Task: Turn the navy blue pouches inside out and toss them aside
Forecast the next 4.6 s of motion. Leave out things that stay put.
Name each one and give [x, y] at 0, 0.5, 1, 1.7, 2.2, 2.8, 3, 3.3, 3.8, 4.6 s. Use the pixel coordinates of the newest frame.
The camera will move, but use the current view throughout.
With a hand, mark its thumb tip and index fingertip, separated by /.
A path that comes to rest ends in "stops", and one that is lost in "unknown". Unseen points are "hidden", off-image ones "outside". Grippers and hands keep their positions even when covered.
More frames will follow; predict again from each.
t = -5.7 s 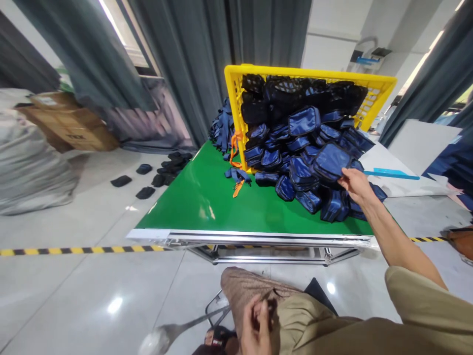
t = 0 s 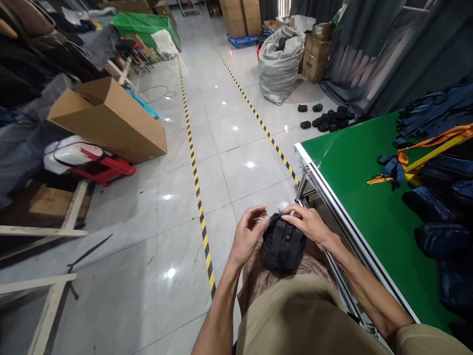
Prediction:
navy pouch with black exterior: [283, 245] [300, 281] [297, 277] [303, 274] [306, 276] [304, 263] [307, 263] [305, 259] [318, 244] hidden
left hand: [267, 217]/[265, 209] [285, 258]/[289, 266] [278, 255]/[278, 255] unknown
right hand: [283, 218]/[284, 218] [286, 249]/[300, 260] [307, 259]/[295, 249] [310, 254]/[316, 258] [311, 258]/[314, 256] [308, 256]/[313, 249] [314, 250]/[321, 246] [317, 247]/[313, 244] [331, 227]/[325, 226] outside

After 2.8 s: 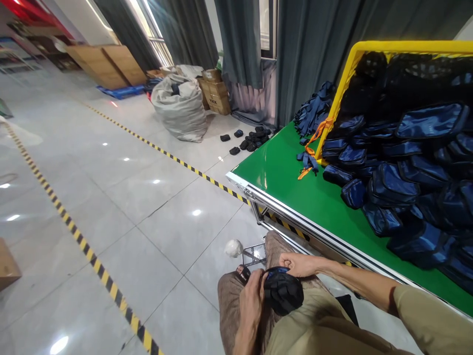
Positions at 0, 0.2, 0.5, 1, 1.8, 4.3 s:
navy pouch with black exterior: [282, 291] [285, 288] [283, 284] [286, 260] hidden hidden
navy pouch with black exterior: [415, 243] [415, 243] [415, 243] [415, 243] [415, 243] [302, 247]
left hand: [269, 274]/[268, 281] [270, 270]/[270, 275] [267, 273]/[267, 265] unknown
right hand: [283, 279]/[285, 268] [287, 268]/[290, 260] [288, 263]/[283, 262] [288, 236]/[284, 238] [394, 208]/[392, 203] [312, 221]/[314, 233]

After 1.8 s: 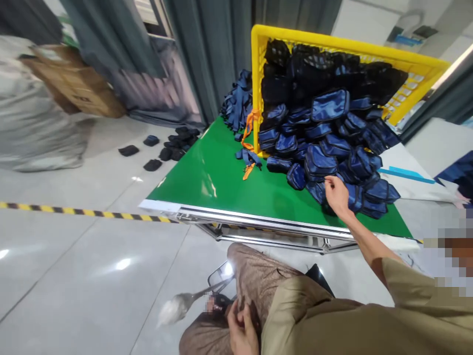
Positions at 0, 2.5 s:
navy pouch with black exterior: [333, 204] [259, 262]
left hand: [245, 304]/[238, 301] [264, 282]/[267, 272]
right hand: [326, 182]/[324, 178] [266, 223]/[272, 233]

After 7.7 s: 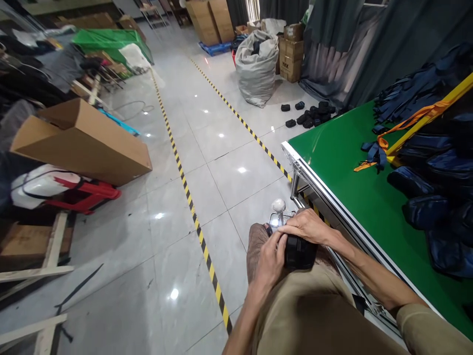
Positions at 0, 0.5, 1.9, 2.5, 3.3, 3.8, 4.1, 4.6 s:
navy pouch with black exterior: [299, 251] [307, 268] [310, 269] [307, 264] hidden hidden hidden hidden
navy pouch with black exterior: [447, 254] [447, 254] [447, 254] [447, 254] [447, 254] [454, 252] [417, 245] [345, 235]
left hand: [285, 237]/[290, 233] [291, 249]/[295, 256] [296, 248]/[296, 254] [290, 248]/[296, 241] [295, 244]/[288, 239] [305, 244]/[298, 238] unknown
right hand: [280, 228]/[299, 235] [305, 245]/[302, 245] [310, 248]/[312, 241] [319, 246]/[314, 246] [397, 192]/[396, 188] [470, 257]/outside [427, 252]/[439, 252] [364, 253]/[357, 236]

